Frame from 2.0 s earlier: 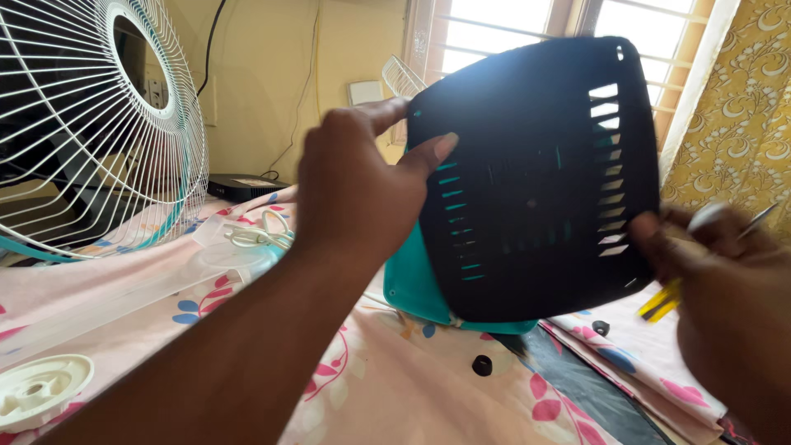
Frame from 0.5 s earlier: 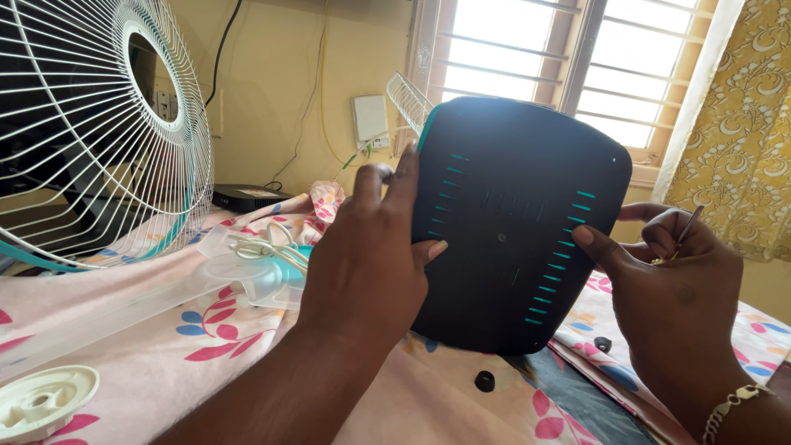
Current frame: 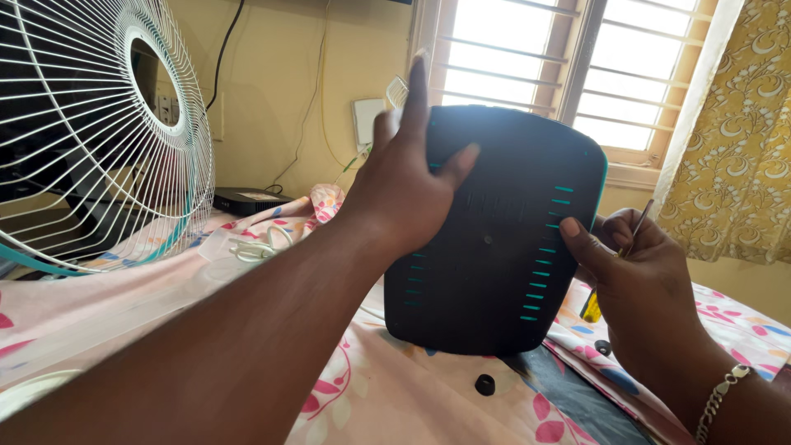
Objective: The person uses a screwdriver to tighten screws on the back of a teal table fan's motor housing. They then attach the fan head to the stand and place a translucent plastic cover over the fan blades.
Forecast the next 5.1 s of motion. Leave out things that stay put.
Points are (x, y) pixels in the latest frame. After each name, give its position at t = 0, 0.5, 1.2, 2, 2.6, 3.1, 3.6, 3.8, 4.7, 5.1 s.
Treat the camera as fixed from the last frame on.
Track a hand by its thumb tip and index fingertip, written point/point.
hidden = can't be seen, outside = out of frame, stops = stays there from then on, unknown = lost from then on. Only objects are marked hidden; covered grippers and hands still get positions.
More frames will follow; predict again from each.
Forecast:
black slotted fan base plate: (492, 231) (492, 236) (495, 235) (478, 235) (482, 238) stops
yellow-handled screwdriver: (615, 263) (616, 257) (609, 261) (686, 339) (647, 315) (678, 280) (653, 194) (660, 198) (671, 155) (647, 189)
black rubber foot: (602, 347) (602, 347) (602, 347) (602, 347) (599, 294) (596, 248) (574, 157) (580, 160) (574, 158) (574, 159)
left hand: (467, 157)/(417, 59) (480, 173)/(477, 100) (579, 205)/(552, 122) (564, 196)/(523, 122) (566, 199)/(524, 119) (564, 200)/(522, 116) (556, 184)/(519, 135) (559, 182)/(522, 134) (560, 191)/(521, 134) (570, 168)/(516, 134)
right hand: (569, 225)/(613, 244) (573, 222)/(615, 245) (580, 214)/(607, 243) (623, 322)/(666, 321) (600, 349)/(629, 346) (624, 248)/(680, 253) (582, 169)/(644, 179) (588, 172)/(650, 185) (584, 160)/(641, 160) (585, 158)/(639, 161)

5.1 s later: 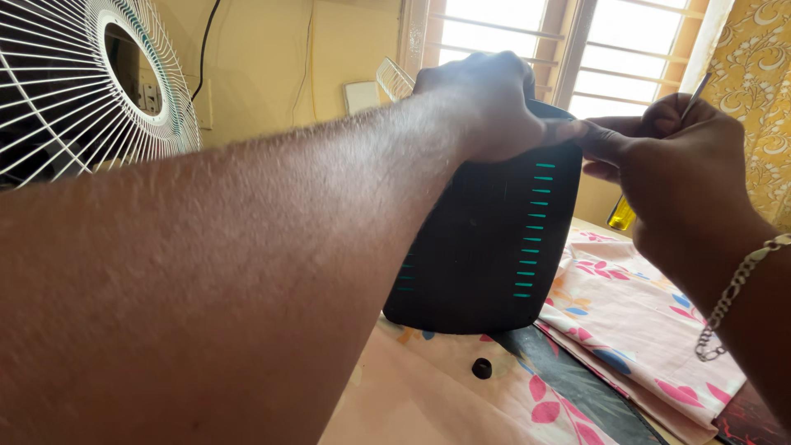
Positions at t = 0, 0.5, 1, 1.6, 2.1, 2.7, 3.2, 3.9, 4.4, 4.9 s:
yellow-handled screwdriver: (655, 158) (639, 211) (585, 222) (582, 205) (603, 189) (633, 162) (634, 151) (621, 145) (604, 142) (621, 156)
left hand: (573, 139)/(515, 106) (564, 119)/(512, 105) (570, 111)/(510, 103) (571, 114)/(511, 102) stops
right hand: (589, 128)/(647, 128) (628, 174)/(612, 191) (585, 193)/(553, 209) (589, 213)/(566, 202) (608, 181)/(600, 181) (631, 149)/(625, 150) (623, 139)/(627, 137) (647, 118)/(599, 130) (616, 155)/(638, 149) (618, 122)/(586, 128)

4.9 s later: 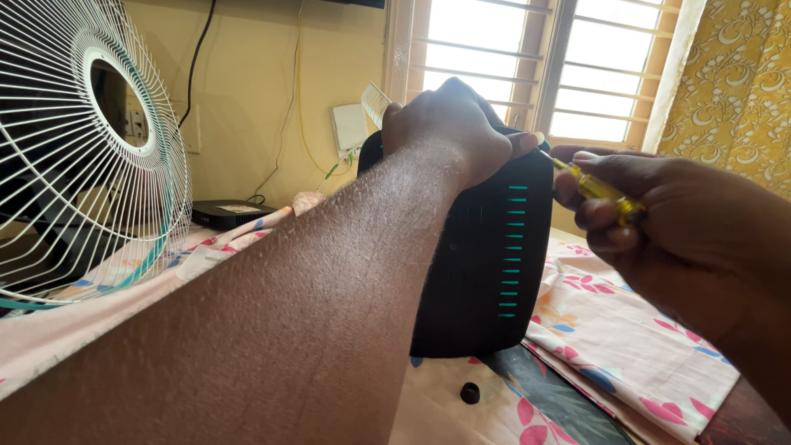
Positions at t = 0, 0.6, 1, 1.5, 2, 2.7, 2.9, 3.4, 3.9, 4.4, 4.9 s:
yellow-handled screwdriver: (586, 184) (584, 197) (579, 177) (561, 163) (589, 171) (581, 173) (576, 163) (559, 159) (584, 181) (613, 183) (614, 165)
left hand: (539, 148)/(489, 143) (537, 145)/(490, 141) (535, 144)/(483, 138) (530, 144)/(485, 142) (534, 144)/(488, 140) (535, 143)/(483, 137) (536, 146)/(490, 141) (536, 146)/(485, 134) (532, 144)/(487, 138) (539, 143)/(481, 135) (534, 140)/(475, 135)
right hand: (581, 153)/(554, 157) (575, 206)/(590, 198) (580, 190)/(584, 184) (573, 162)/(566, 173) (618, 167)/(629, 152) (587, 189)/(601, 182) (588, 169)/(596, 170) (573, 177)/(573, 183) (590, 188)/(592, 169) (602, 195)/(607, 160) (595, 170)/(606, 155)

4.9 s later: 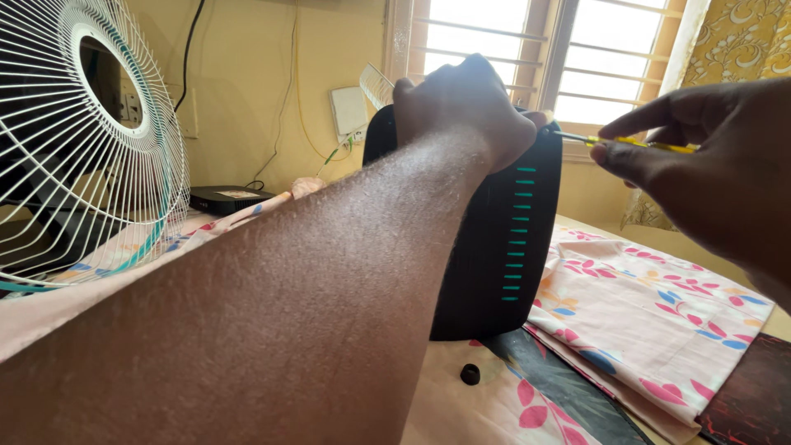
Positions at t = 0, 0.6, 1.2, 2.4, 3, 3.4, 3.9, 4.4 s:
black slotted fan base plate: (467, 226) (484, 219) stops
yellow-handled screwdriver: (624, 145) (619, 134) (615, 129) (602, 174) (594, 150) (588, 143) (583, 130) (595, 132)
left hand: (542, 119)/(480, 115) (544, 114)/(480, 105) (550, 116)/(482, 116) (545, 116)/(483, 124) (545, 118)/(478, 118) (546, 116)/(482, 119) (542, 110)/(490, 115) (530, 135)/(499, 113)
right hand: (605, 150)/(616, 135) (596, 137)/(603, 129) (583, 131)/(598, 125) (639, 171)/(609, 157) (609, 160)/(614, 156) (598, 151)/(607, 151) (589, 133)/(599, 129) (608, 138)/(617, 131)

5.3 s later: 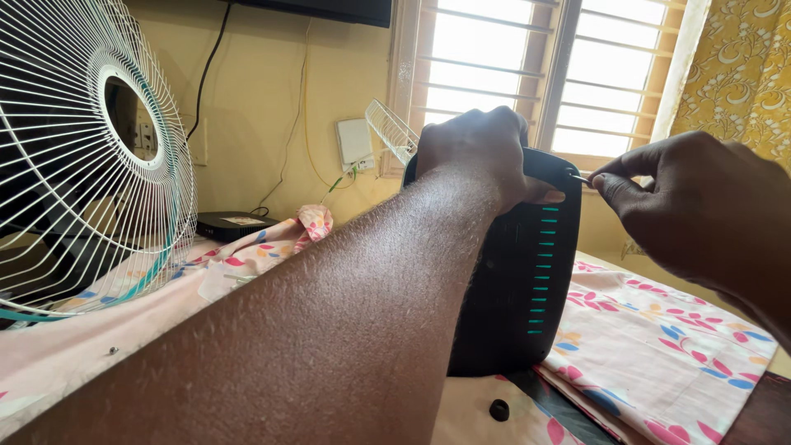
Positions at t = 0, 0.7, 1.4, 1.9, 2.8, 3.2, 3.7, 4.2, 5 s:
yellow-handled screwdriver: (592, 182) (622, 212) (617, 181) (605, 202) (602, 224) (607, 196) (601, 184) (638, 185) (633, 183)
left hand: (563, 211)/(501, 162) (561, 211)/(502, 160) (558, 209)/(502, 163) (556, 208)/(495, 155) (555, 199)/(493, 148) (555, 198)/(493, 153) (554, 200)/(492, 143) (562, 173)/(496, 153) (556, 174)/(496, 155)
right hand: (607, 191)/(616, 198) (624, 204)/(600, 195) (592, 184)/(600, 177) (612, 189)/(596, 195) (585, 229)/(591, 216) (615, 203)/(625, 197) (615, 194)/(625, 184) (614, 183)/(625, 174) (607, 177)/(619, 173)

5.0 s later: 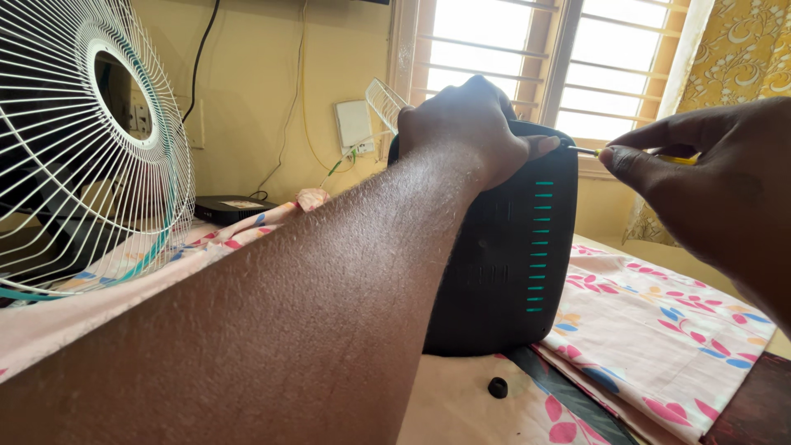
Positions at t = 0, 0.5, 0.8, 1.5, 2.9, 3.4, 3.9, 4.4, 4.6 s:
yellow-handled screwdriver: (637, 156) (584, 150) (602, 176) (611, 242) (533, 318) (534, 324) (531, 318) (534, 319) (538, 310)
small metal screw: hidden hidden hidden hidden hidden (238, 317) (303, 322) (379, 328) (425, 342)
left hand: (558, 149)/(496, 130) (549, 156)/(497, 133) (545, 158)/(494, 137) (525, 149)/(479, 86) (279, 292)/(263, 229) (208, 310)/(240, 298) (238, 315)/(224, 318) (376, 316)/(365, 335) (421, 336)/(415, 347)
right hand: (610, 150)/(622, 146) (595, 153)/(605, 160) (617, 161)/(602, 172) (599, 263)/(611, 283) (494, 370)/(520, 359) (493, 376)/(515, 360) (499, 377)/(520, 367) (499, 378)/(523, 368) (496, 375)/(518, 346)

